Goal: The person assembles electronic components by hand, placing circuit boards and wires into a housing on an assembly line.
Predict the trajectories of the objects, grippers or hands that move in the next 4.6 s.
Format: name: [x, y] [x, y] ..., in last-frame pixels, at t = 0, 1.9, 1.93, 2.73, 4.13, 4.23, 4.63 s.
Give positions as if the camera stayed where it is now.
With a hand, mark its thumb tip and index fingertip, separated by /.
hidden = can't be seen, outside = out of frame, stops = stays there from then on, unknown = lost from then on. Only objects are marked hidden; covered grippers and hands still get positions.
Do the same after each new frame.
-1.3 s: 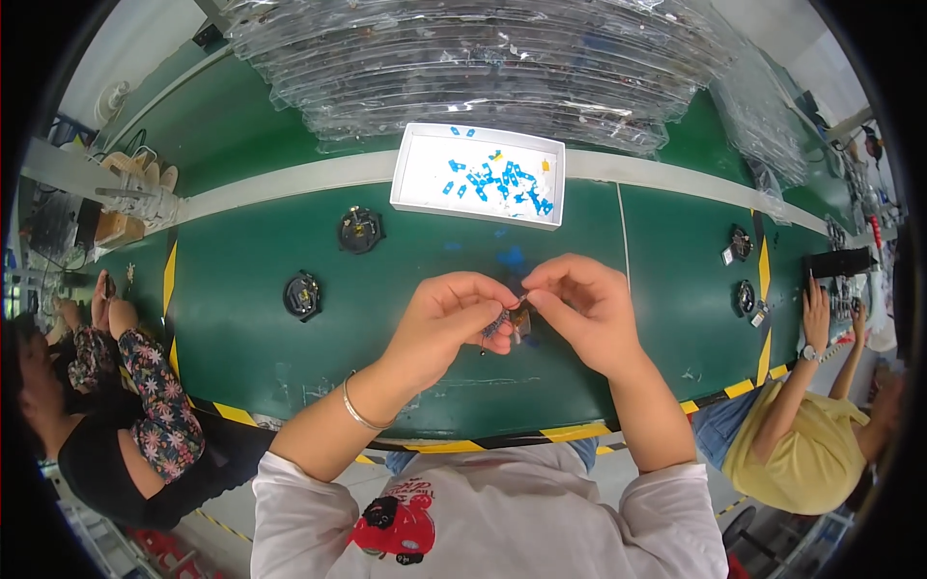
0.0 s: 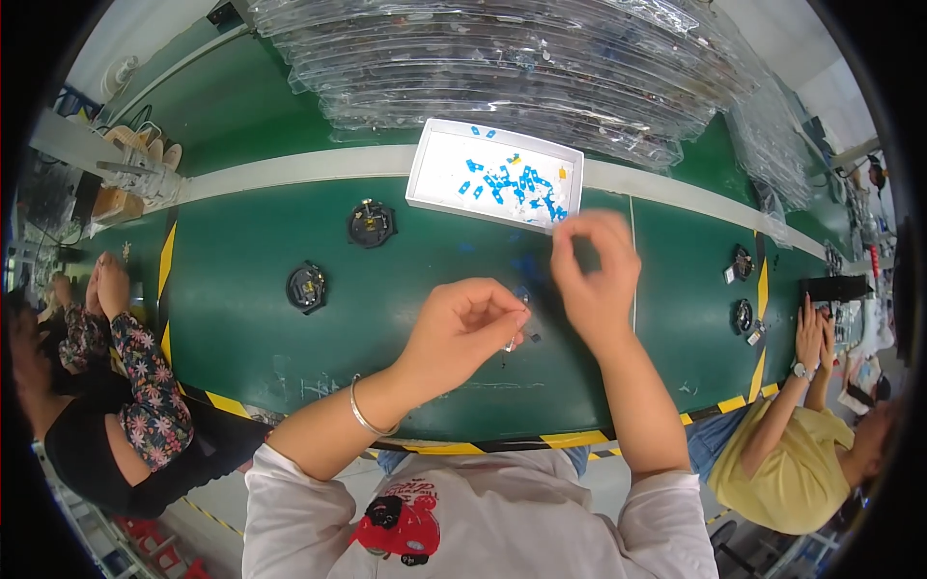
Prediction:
black round watch housing: [371, 223] [509, 317] [509, 317] [505, 320] [492, 318] [492, 316] [496, 355]
circuit board with wired battery: [516, 324] [557, 344] [557, 344] [547, 346] [536, 307] [536, 302] [531, 319]
left hand: [521, 319]/[523, 319] [507, 330]/[525, 291] [507, 330]/[525, 291] [505, 333]/[526, 294] [498, 306]/[514, 300] [497, 303]/[512, 297] [524, 341]/[516, 341]
right hand: [559, 243]/[556, 233] [538, 320]/[546, 315] [538, 320]/[546, 315] [533, 325]/[539, 320] [547, 324]/[541, 306] [551, 329]/[541, 309] [552, 317]/[533, 302]

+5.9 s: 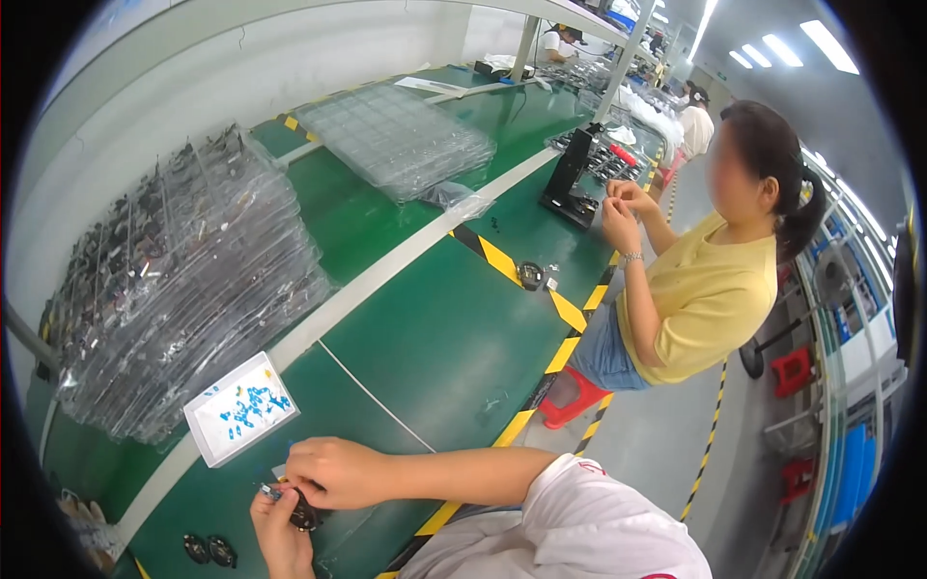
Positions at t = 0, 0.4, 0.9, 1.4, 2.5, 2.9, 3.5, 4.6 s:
black round watch housing: [301, 512] [297, 508] [308, 500] [310, 484] [303, 492] [304, 494] [467, 327] hidden
circuit board with wired battery: [272, 491] [273, 479] [283, 467] [299, 458] [287, 464] [284, 465] [477, 306] hidden
left hand: [284, 490]/[284, 484] [281, 485]/[283, 478] [287, 481]/[296, 465] [305, 488]/[299, 460] [298, 480]/[299, 469] [298, 481]/[298, 475] unknown
right hand: [306, 483]/[305, 478] [321, 459]/[323, 453] [314, 476]/[306, 470] [320, 470]/[311, 467] [322, 469]/[325, 465] [306, 455]/[292, 445] [474, 309]/[479, 309] [307, 248]/[312, 241]

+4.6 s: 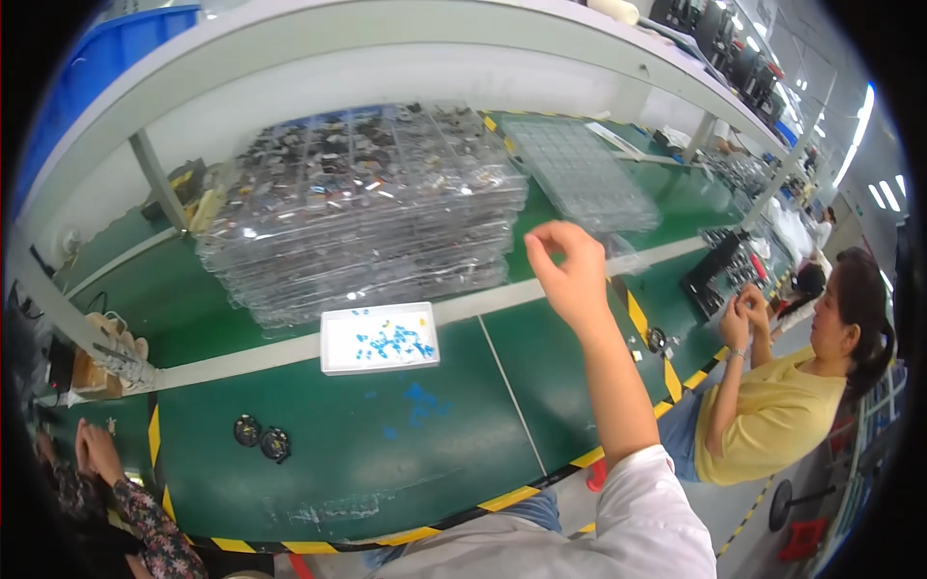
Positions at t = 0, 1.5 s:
right hand: [532, 240]/[535, 236] [379, 175]/[389, 156]

